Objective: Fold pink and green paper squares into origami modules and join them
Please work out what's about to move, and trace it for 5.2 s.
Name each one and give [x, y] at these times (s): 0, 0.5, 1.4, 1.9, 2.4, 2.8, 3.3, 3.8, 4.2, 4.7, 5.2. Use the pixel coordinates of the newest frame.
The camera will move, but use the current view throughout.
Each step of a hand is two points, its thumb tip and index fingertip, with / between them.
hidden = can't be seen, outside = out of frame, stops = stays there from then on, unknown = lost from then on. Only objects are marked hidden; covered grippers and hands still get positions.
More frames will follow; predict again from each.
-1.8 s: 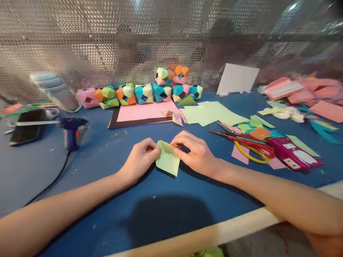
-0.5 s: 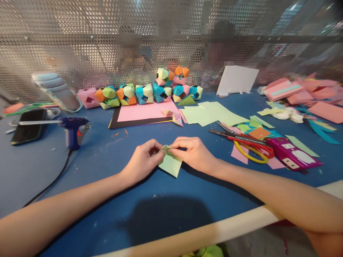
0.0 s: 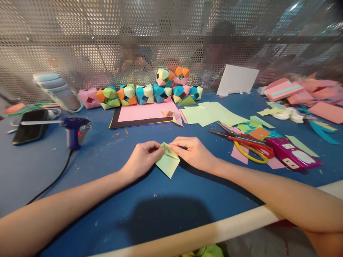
light green origami paper module: [168, 161] [169, 165] [171, 158] [170, 155] [172, 155] [169, 150] [169, 152] [167, 143] [168, 148] [164, 152] [167, 151]
left hand: [167, 148]/[166, 154] [167, 151]/[166, 159] [167, 147]/[166, 149] [169, 148]/[165, 148] [168, 148]/[164, 150] [163, 147]/[157, 149] [162, 148]/[155, 150] [162, 146]/[154, 143] [169, 150]/[165, 145] [172, 147]/[168, 147] [171, 145]/[171, 147]
right hand: [170, 146]/[168, 153] [171, 149]/[169, 155] [167, 148]/[168, 154] [166, 148]/[168, 152] [170, 146]/[179, 153] [172, 144]/[171, 147] [172, 142]/[169, 147] [175, 141]/[175, 142] [173, 144]/[176, 146] [171, 148]/[165, 146] [173, 143]/[167, 143]

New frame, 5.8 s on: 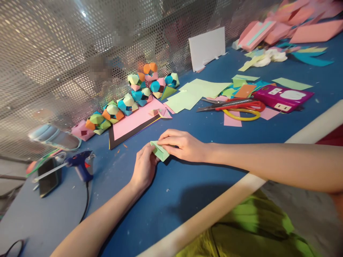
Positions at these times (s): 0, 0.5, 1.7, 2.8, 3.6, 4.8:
right hand: [163, 147]/[156, 147] [164, 143]/[160, 140] [163, 142]/[161, 148] [167, 141]/[170, 147] [164, 140]/[162, 143] [163, 141]/[163, 144]

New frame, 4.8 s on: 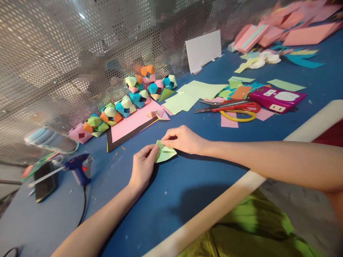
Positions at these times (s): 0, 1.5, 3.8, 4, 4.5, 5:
light green origami paper module: [165, 152] [161, 154] [131, 138] [127, 137] [132, 140] [137, 137]
left hand: [160, 146]/[163, 146] [161, 150]/[154, 154] [130, 141]/[130, 140] [128, 140]/[128, 142] [126, 140]/[126, 132] [128, 137]/[125, 132]
right hand: [161, 143]/[161, 146] [164, 146]/[166, 152] unknown

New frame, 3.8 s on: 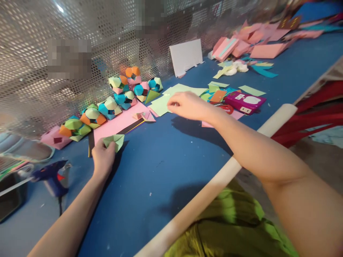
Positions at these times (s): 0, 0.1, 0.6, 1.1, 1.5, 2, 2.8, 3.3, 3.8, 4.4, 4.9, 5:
light green origami paper module: [115, 141] [111, 140] [117, 144] [122, 140] stops
pink paper square: hidden hidden hidden hidden hidden hidden hidden [140, 145] [141, 153] [149, 163] [153, 160] [153, 160]
pink paper square: [153, 111] [153, 111] [153, 111] [153, 111] [153, 111] [153, 111] [154, 100] [135, 140] [133, 142] [115, 136] [154, 95] [167, 96]
left hand: [114, 145]/[114, 144] [112, 143]/[112, 145] [109, 144]/[110, 136] [111, 140]/[109, 136] [116, 141]/[116, 138] [122, 153]/[121, 135] [128, 155]/[131, 146] [137, 150]/[141, 142] [142, 152]/[144, 146] [125, 145]/[126, 144] [139, 154]/[140, 147] [146, 160]/[146, 151]

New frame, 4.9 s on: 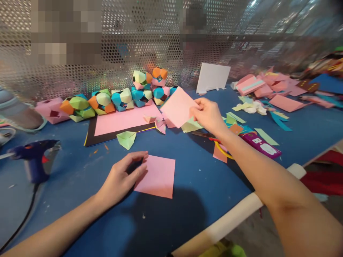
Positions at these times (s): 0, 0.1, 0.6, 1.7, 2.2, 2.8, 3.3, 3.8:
pink paper square: [157, 176] [157, 176] [157, 172] [158, 168] [162, 173] [155, 143] [149, 160] [158, 163]
pink paper square: [179, 107] [188, 110] [189, 119] stops
left hand: [146, 166]/[147, 157] [151, 175]/[151, 162] [154, 183]/[153, 161] [153, 179]/[154, 177] [151, 176]/[154, 161] [131, 149]/[135, 146] [142, 158]/[140, 145] [146, 163]/[144, 160]
right hand: [191, 113]/[189, 111] [198, 111]/[196, 107] [164, 166]/[158, 152] [160, 165]/[157, 154] [164, 158]/[160, 156] [169, 144]/[165, 145] [161, 155]/[155, 145] [166, 153]/[162, 155]

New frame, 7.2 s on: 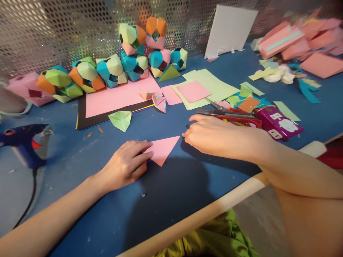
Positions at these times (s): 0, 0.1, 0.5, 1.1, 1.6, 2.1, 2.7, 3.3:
pink paper square: [162, 149] [163, 149] [157, 152] [159, 152] [156, 135] [150, 127] [148, 132] [147, 131]
left hand: [144, 161]/[154, 156] [144, 160]/[154, 155] [135, 148]/[140, 148] [140, 146]/[141, 147] [133, 139]/[130, 140] [132, 136]/[127, 138] [134, 136]/[133, 137] [137, 137]/[134, 139]

